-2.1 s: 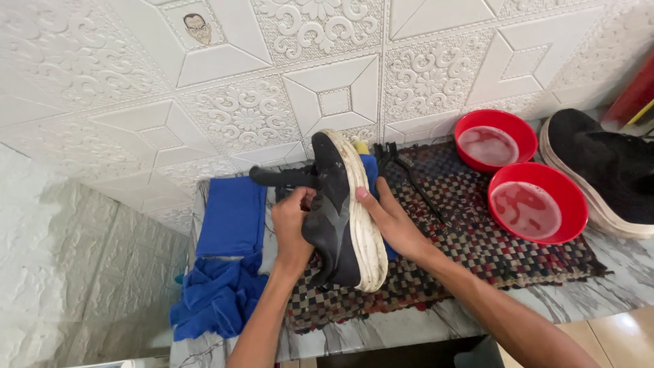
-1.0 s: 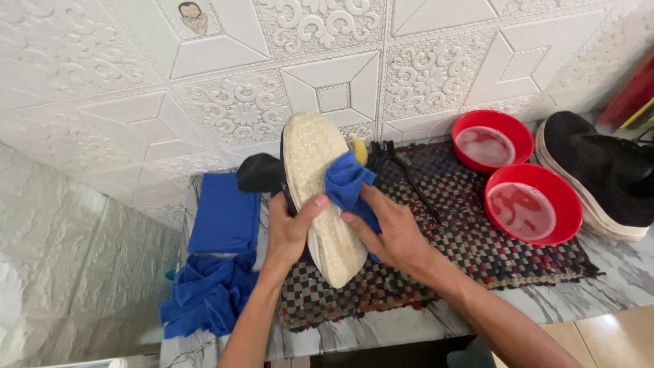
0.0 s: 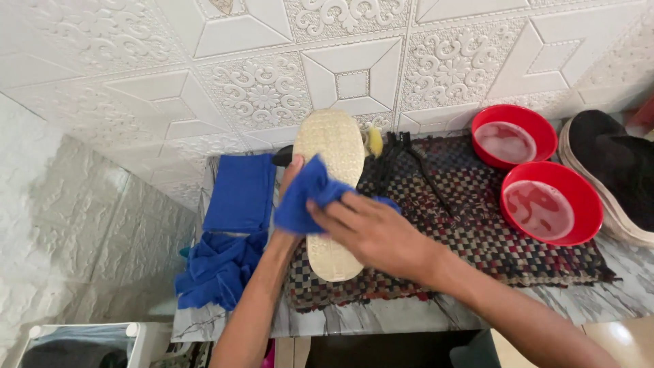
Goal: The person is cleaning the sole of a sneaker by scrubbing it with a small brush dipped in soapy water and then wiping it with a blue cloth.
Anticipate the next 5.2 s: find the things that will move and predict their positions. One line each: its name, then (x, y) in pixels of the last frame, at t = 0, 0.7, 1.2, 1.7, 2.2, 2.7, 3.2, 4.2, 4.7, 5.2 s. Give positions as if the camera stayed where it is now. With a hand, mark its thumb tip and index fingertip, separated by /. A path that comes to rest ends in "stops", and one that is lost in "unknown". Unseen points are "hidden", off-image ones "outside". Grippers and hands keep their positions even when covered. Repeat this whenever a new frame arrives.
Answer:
black sneaker with clean cream sole: (329, 194) (321, 184) (309, 179) (309, 176) (317, 181) (333, 165) (333, 184) (348, 190) (316, 174) (312, 171)
black sneaker with dirty sole: (613, 176) (613, 176) (613, 176) (613, 176) outside (510, 164) (426, 174) (465, 183) (645, 163) (602, 160)
blue wiping cloth: (310, 199) (314, 245) (578, 305) (611, 286) stops
left hand: (302, 165)/(309, 155) (287, 162)/(297, 171) (265, 158)/(292, 141) (271, 159)/(288, 132) (276, 164)/(296, 137) (282, 131)/(313, 114) (281, 151)/(312, 140) (314, 177)/(338, 176) (272, 156)/(298, 134) (266, 150)/(288, 137)
right hand: (339, 224)/(314, 209) (325, 282)/(312, 257) (610, 298)/(590, 282) outside outside (516, 214)/(488, 202) (441, 217)/(420, 207) (518, 233)/(477, 199) (643, 203)/outside (467, 195)/(473, 189)

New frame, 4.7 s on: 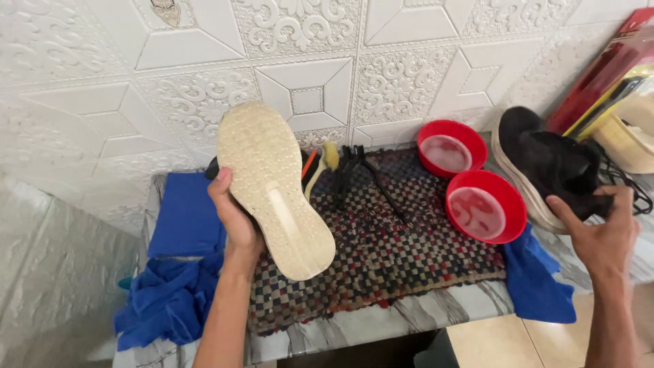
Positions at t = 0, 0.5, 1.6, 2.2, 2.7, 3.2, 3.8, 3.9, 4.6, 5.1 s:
black sneaker with clean cream sole: (271, 189) (267, 186) (243, 187) (268, 188) (274, 190) (281, 191) (304, 208) (307, 209) (307, 214) (309, 209)
black sneaker with dirty sole: (552, 169) (519, 171) stops
small black scrubbing brush: (347, 179) (347, 179) (349, 172) (446, 134) (497, 173) (499, 206) (347, 257) (349, 212) (345, 236) (341, 223)
left hand: (223, 173)/(250, 149) (217, 167)/(240, 153) (188, 158)/(220, 143) (223, 169)/(250, 152) (232, 174)/(257, 155) (239, 174)/(263, 153) (277, 175)/(293, 169) (283, 172)/(294, 171) (279, 177)/(298, 182) (279, 182)/(297, 184)
right hand: (554, 201)/(598, 197) (415, 202)/(420, 197) (350, 174)/(364, 178) (461, 138)/(463, 137) (519, 180)/(521, 182) (526, 218)/(526, 209) (345, 249)/(361, 237) (342, 229)/(359, 218) (339, 228)/(369, 214) (335, 216)/(360, 202)

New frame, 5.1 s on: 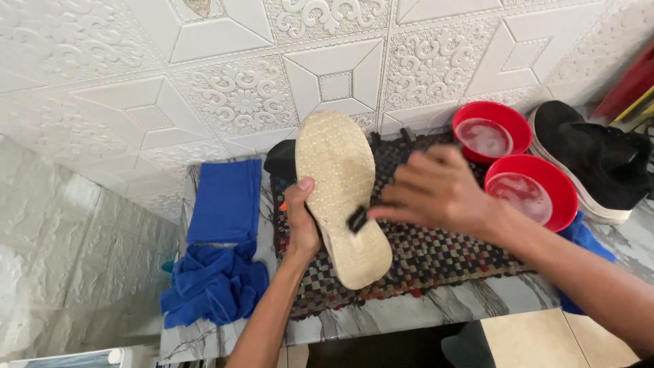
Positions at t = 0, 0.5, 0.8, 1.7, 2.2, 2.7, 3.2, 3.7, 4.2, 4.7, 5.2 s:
black sneaker with clean cream sole: (340, 198) (345, 201) (353, 211) (335, 203) (332, 201) (330, 199) (341, 210) (344, 217) (349, 214) stops
small black scrubbing brush: (375, 213) (373, 224) (369, 238) (506, 135) (538, 200) (532, 181) (398, 276) (395, 279) (373, 292) (360, 285) (363, 203)
left hand: (310, 171)/(327, 173) (299, 188)/(317, 183) (312, 179)/(336, 180) (282, 183)/(297, 192) (282, 182)/(290, 196) (278, 177)/(293, 182) (295, 181)/(311, 188) (299, 176)/(313, 186) (302, 178)/(314, 188) (307, 178)/(318, 187) (317, 180)/(327, 190)
right hand: (368, 205)/(393, 191) (367, 214)/(392, 198) (363, 222)/(385, 203) (533, 139)/(520, 122) (571, 208)/(557, 189) (558, 184)/(559, 167) (410, 269)/(414, 266) (391, 270)/(405, 263) (372, 269)/(386, 268) (358, 270)/(371, 266) (360, 215)/(371, 211)

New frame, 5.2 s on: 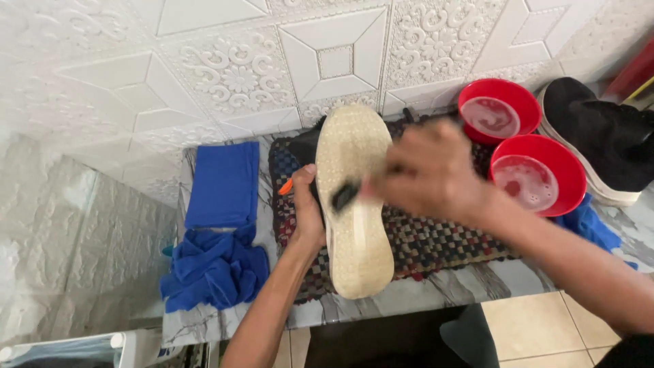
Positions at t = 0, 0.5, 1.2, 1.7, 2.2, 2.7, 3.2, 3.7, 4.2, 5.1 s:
black sneaker with clean cream sole: (354, 200) (329, 190) (344, 198) (352, 205) (353, 202) (354, 200) (348, 200) (326, 188) (319, 185) (332, 190)
small black scrubbing brush: (364, 187) (522, 123) (524, 157) (379, 200) (365, 175) (382, 124) (383, 112) (508, 60) (535, 107) (441, 193)
left hand: (316, 164)/(327, 174) (278, 166)/(289, 180) (296, 172)/(311, 185) (307, 184)/(328, 196) (312, 194)/(317, 207) (314, 195)/(313, 206) (306, 190)/(305, 205) (276, 182)/(283, 200) (265, 187)/(275, 204) (282, 202)/(303, 201)
right hand: (361, 200)/(373, 196) (542, 138)/(545, 120) (531, 172)/(538, 158) (377, 186)/(403, 180) (359, 177)/(387, 166) (362, 141)/(385, 134) (357, 127)/(379, 132) (517, 71)/(526, 59) (552, 119)/(542, 105) (460, 204)/(457, 194)

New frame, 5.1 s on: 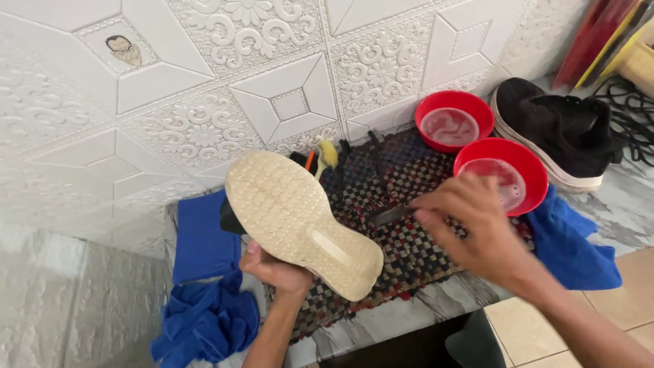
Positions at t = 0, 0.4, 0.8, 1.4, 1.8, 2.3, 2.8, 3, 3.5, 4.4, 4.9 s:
black sneaker with clean cream sole: (300, 223) (302, 228) (296, 222) (297, 228) (293, 224) (284, 224) (280, 229) (290, 224) (291, 225) (284, 223) (266, 216)
small black scrubbing brush: (401, 212) (336, 215) (323, 223) (314, 238) (325, 185) (319, 253) (283, 237) (285, 186) (259, 183) (284, 190) (312, 225)
left hand: (253, 243)/(274, 238) (270, 264)/(274, 245) (260, 252)/(274, 239) (255, 262)/(274, 251) (255, 255)/(266, 236) (251, 253)/(261, 234) (259, 255)/(260, 223) (265, 257)/(263, 231) (262, 255)/(267, 229) (240, 251)/(245, 222) (223, 248)/(237, 235)
right hand: (420, 219)/(416, 210) (335, 204)/(345, 206) (321, 221)/(331, 220) (317, 211)/(334, 214) (336, 186)/(345, 192) (330, 225)/(342, 231) (290, 224)/(298, 220) (281, 203)/(290, 199) (256, 198)/(271, 195) (284, 210)/(289, 207) (312, 228)/(323, 220)

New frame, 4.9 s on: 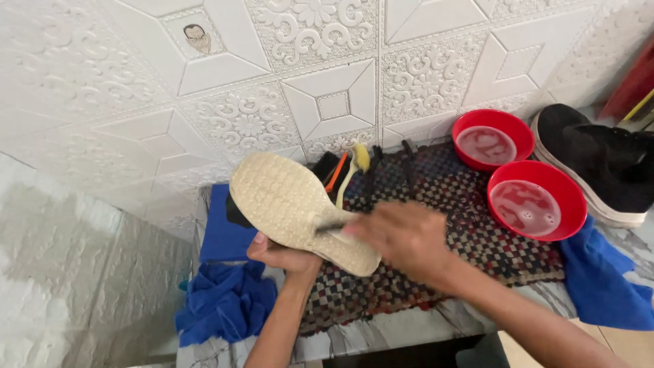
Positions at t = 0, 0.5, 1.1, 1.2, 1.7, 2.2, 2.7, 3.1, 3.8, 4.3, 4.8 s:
black sneaker with clean cream sole: (299, 213) (304, 218) (287, 218) (287, 216) (309, 215) (323, 202) (339, 221) (337, 217) (340, 224) (329, 220) (325, 218)
small black scrubbing brush: (347, 226) (495, 133) (538, 205) (538, 199) (446, 226) (380, 216) (358, 218) (350, 280) (342, 244) (378, 229) (374, 287)
left hand: (257, 238)/(271, 227) (253, 230)/(269, 233) (234, 243)/(252, 235) (235, 241)/(251, 239) (261, 230)/(276, 236) (278, 215)/(290, 206) (288, 192)/(306, 195) (291, 184)/(311, 188) (293, 185)/(312, 192) (291, 180)/(313, 187) (284, 186)/(303, 188)
right hand: (348, 228)/(359, 223) (512, 141)/(492, 127) (555, 213)/(558, 188) (555, 223)/(553, 199) (465, 235)/(455, 226) (375, 230)/(376, 233) (377, 248)/(358, 237) (351, 268)/(351, 264) (339, 257)/(339, 261) (374, 271)/(386, 264) (365, 292)/(381, 282)

